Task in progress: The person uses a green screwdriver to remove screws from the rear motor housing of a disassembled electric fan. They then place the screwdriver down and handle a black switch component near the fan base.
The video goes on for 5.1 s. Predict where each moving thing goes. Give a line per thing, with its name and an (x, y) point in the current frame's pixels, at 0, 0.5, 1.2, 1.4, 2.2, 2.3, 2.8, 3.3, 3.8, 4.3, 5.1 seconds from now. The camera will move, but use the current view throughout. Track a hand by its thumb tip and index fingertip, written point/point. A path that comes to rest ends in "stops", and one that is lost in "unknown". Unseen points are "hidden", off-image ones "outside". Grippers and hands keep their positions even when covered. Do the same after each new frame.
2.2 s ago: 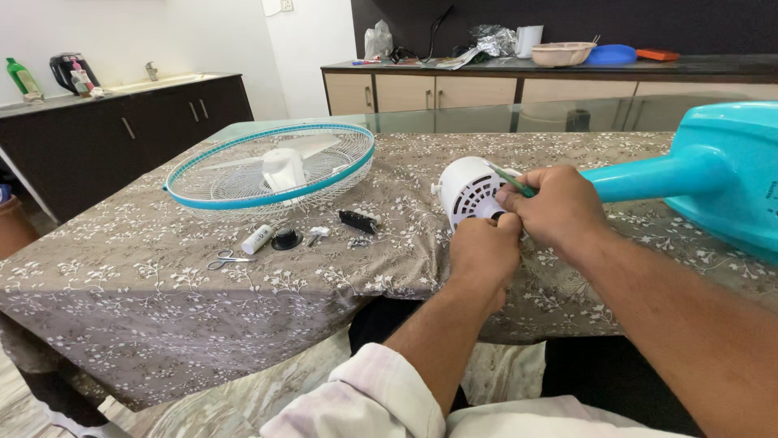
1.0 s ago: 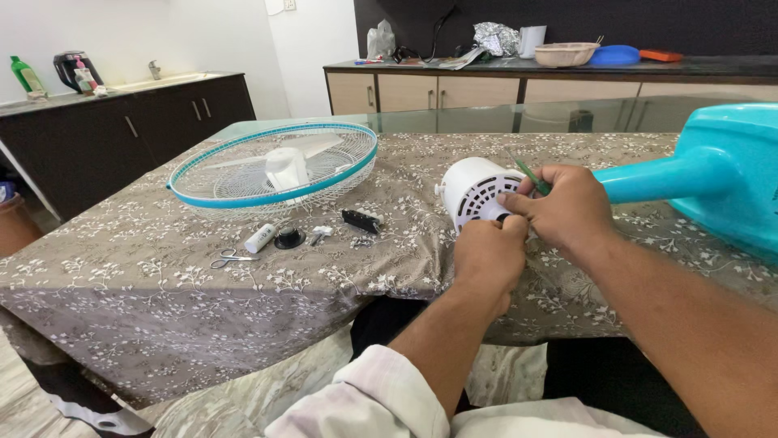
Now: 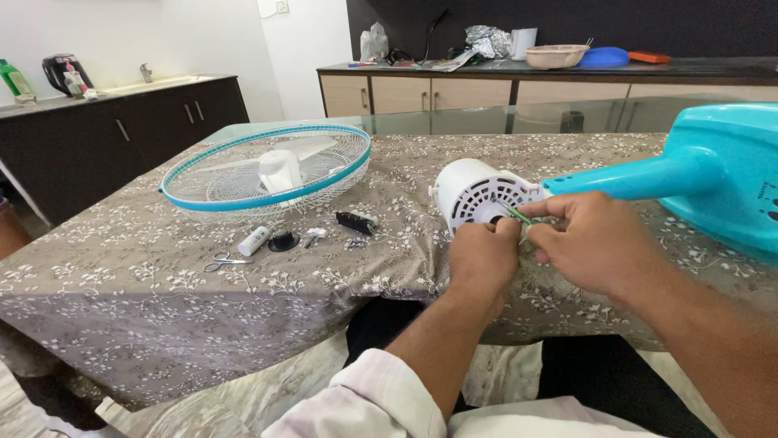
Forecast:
green screwdriver: (520, 217) (519, 215) (516, 214) (519, 214) (522, 220) (515, 217) (520, 215) (515, 217) (513, 220) (535, 232) (528, 230)
left hand: (511, 224)/(519, 249) (512, 224)/(517, 248) (515, 227)/(512, 255) (515, 229)/(511, 253) (517, 231)/(516, 254) (516, 232)/(516, 257) (517, 231)/(514, 256) (514, 234)/(514, 255) (514, 232)/(513, 254) (517, 240)/(515, 261) (518, 240)/(515, 262)
right hand: (533, 233)/(526, 216) (527, 232)/(521, 215) (524, 217)/(530, 225) (535, 217)/(548, 227) (530, 216)/(527, 238) (524, 216)/(529, 231) (527, 211)/(537, 208) (526, 213)/(539, 214) (527, 222)/(534, 225) (532, 217)/(534, 229) (536, 221)/(536, 235)

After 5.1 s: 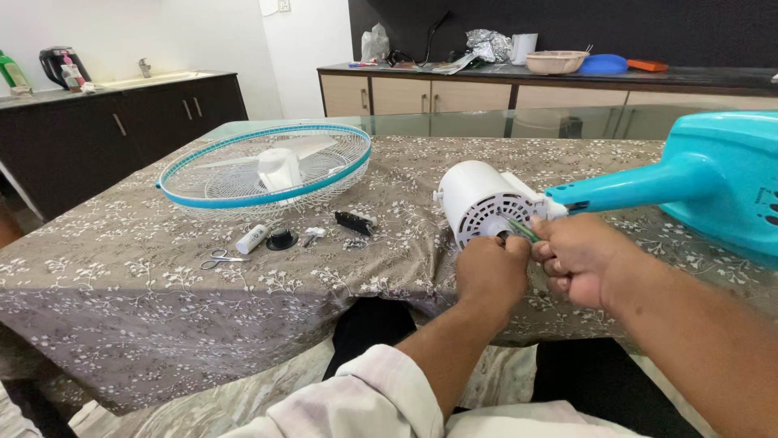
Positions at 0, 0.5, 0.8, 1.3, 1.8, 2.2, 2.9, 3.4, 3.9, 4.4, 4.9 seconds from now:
green screwdriver: (526, 231) (519, 223) (517, 228) (523, 233) (557, 259) (542, 247) (538, 250) (543, 256) (546, 259) (542, 259) (540, 252)
right hand: (534, 222)/(534, 236) (531, 233)/(525, 239) (525, 235)/(537, 243) (533, 231)/(537, 245) (559, 249)/(555, 263) (550, 257)/(544, 262) (547, 252)/(539, 271) (543, 250)/(546, 258) (543, 243)/(541, 256) (547, 248)/(536, 254) (549, 245)/(542, 253)

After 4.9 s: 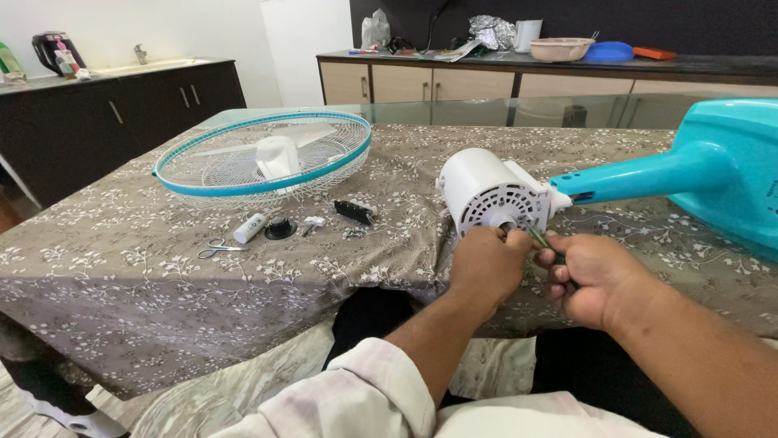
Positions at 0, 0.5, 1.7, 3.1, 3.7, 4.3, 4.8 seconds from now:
green screwdriver: (543, 243) (541, 253) (540, 246) (524, 216) stops
right hand: (552, 236)/(545, 245) (540, 240)/(538, 250) (539, 234)/(548, 241) (536, 231)/(540, 229) (539, 223)/(539, 227) (532, 210)/(536, 228) (536, 211)/(543, 211)

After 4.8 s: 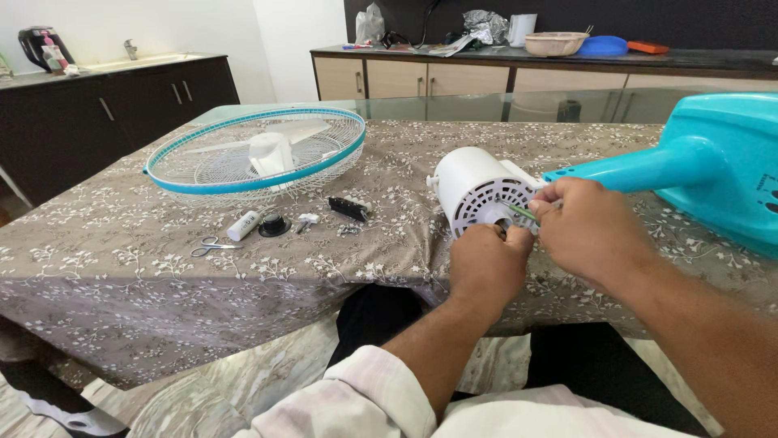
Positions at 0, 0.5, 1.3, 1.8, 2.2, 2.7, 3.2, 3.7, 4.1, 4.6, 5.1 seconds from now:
green screwdriver: (523, 213) (522, 210) (604, 185) (555, 183) (546, 173) (559, 132) (591, 145) (666, 185) (660, 154) (652, 112) (540, 179)
turquoise fan body with white motor: (624, 173) (626, 172) (637, 168) (633, 171) (630, 167) (639, 166) (642, 144) (623, 124) (622, 80) (608, 87) (580, 124)
left hand: (521, 229)/(512, 253) (520, 231)/(513, 255) (525, 204)/(522, 233) (513, 171)/(510, 205) (495, 156)/(516, 225) (523, 205)/(441, 169) (487, 150)/(433, 159) (458, 118)/(455, 122) (470, 108)/(449, 97) (469, 133)/(454, 123) (474, 134)/(458, 102)
right hand: (534, 205)/(541, 205) (538, 223)/(543, 217) (547, 221)/(580, 219) (526, 212)/(540, 199) (519, 197)/(538, 200) (524, 157)/(550, 155) (537, 159)/(577, 162) (704, 120)/(682, 129) (692, 81)/(673, 100) (617, 117)/(633, 127) (521, 178)/(543, 169)

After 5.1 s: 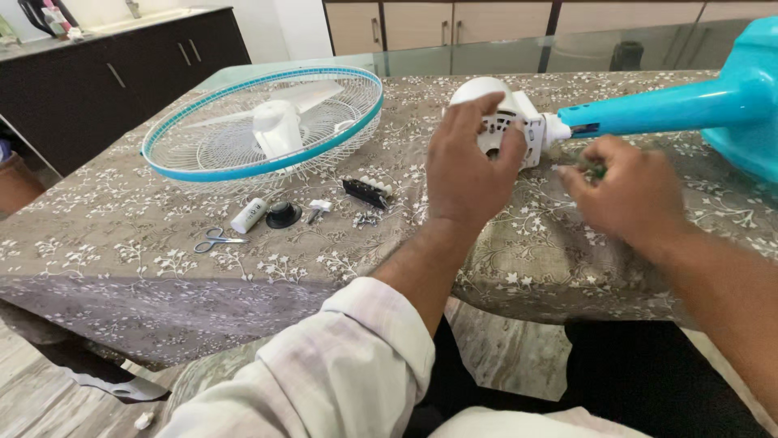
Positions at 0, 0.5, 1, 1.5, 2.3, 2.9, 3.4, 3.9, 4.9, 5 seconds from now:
green screwdriver: (593, 173) (516, 238) (375, 214) (369, 225) (343, 234) stops
turquoise fan body with white motor: (647, 111) (647, 158) (647, 158) (647, 158) (647, 158) (647, 158) (608, 151) (579, 154) (522, 91) (511, 90)
black switch with white buttons: (366, 192) (366, 192) (366, 192) (366, 192) (392, 203) (530, 185) (681, 185) (674, 182) (650, 173) (626, 174)
left hand: (516, 126)/(500, 93) (507, 243)/(500, 243) (368, 221)/(360, 219) (384, 227)/(367, 213) (392, 211)/(389, 198) (516, 200)/(520, 178) (472, 206)/(461, 212) (439, 184)/(451, 211) (362, 88)/(370, 111) (356, 85)/(360, 110)
right hand: (563, 174)/(586, 164) (505, 243)/(516, 232) (489, 243)/(512, 243) (478, 246)/(501, 248) (465, 242)/(487, 243) (539, 162)/(525, 166) (651, 188)/(672, 182) (719, 170)/(732, 165) (625, 169)/(629, 167) (607, 170)/(618, 170)

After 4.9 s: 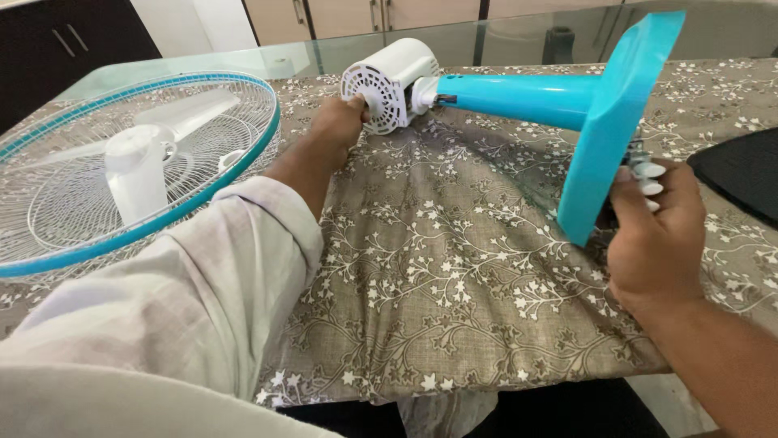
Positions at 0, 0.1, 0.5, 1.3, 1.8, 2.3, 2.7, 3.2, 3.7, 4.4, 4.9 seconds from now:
turquoise fan body with white motor: (517, 99) (505, 97) (516, 107) (530, 164) (541, 182) (534, 164) (539, 156) (529, 146) stops
black switch with white buttons: (641, 180) (617, 181) (618, 183) (610, 191) (625, 203) (588, 196) (552, 180) (534, 168) (525, 165) stops
left hand: (359, 96)/(367, 118) (353, 94)/(358, 118) (389, 96)/(352, 87) (505, 192)/(492, 175) (503, 226)/(491, 206) (495, 223)/(480, 206) (500, 219)/(483, 200) (494, 215)/(477, 183) (496, 214)/(482, 186) stops
right hand: (619, 173)/(623, 171) (602, 175)/(613, 174) (597, 180)/(609, 176) (591, 201)/(605, 196) (616, 205)/(639, 206) (600, 186)/(581, 192) (529, 183)/(558, 181) (519, 190)/(558, 164) (515, 181)/(549, 155) (515, 161)/(550, 137) (518, 160)/(536, 132)

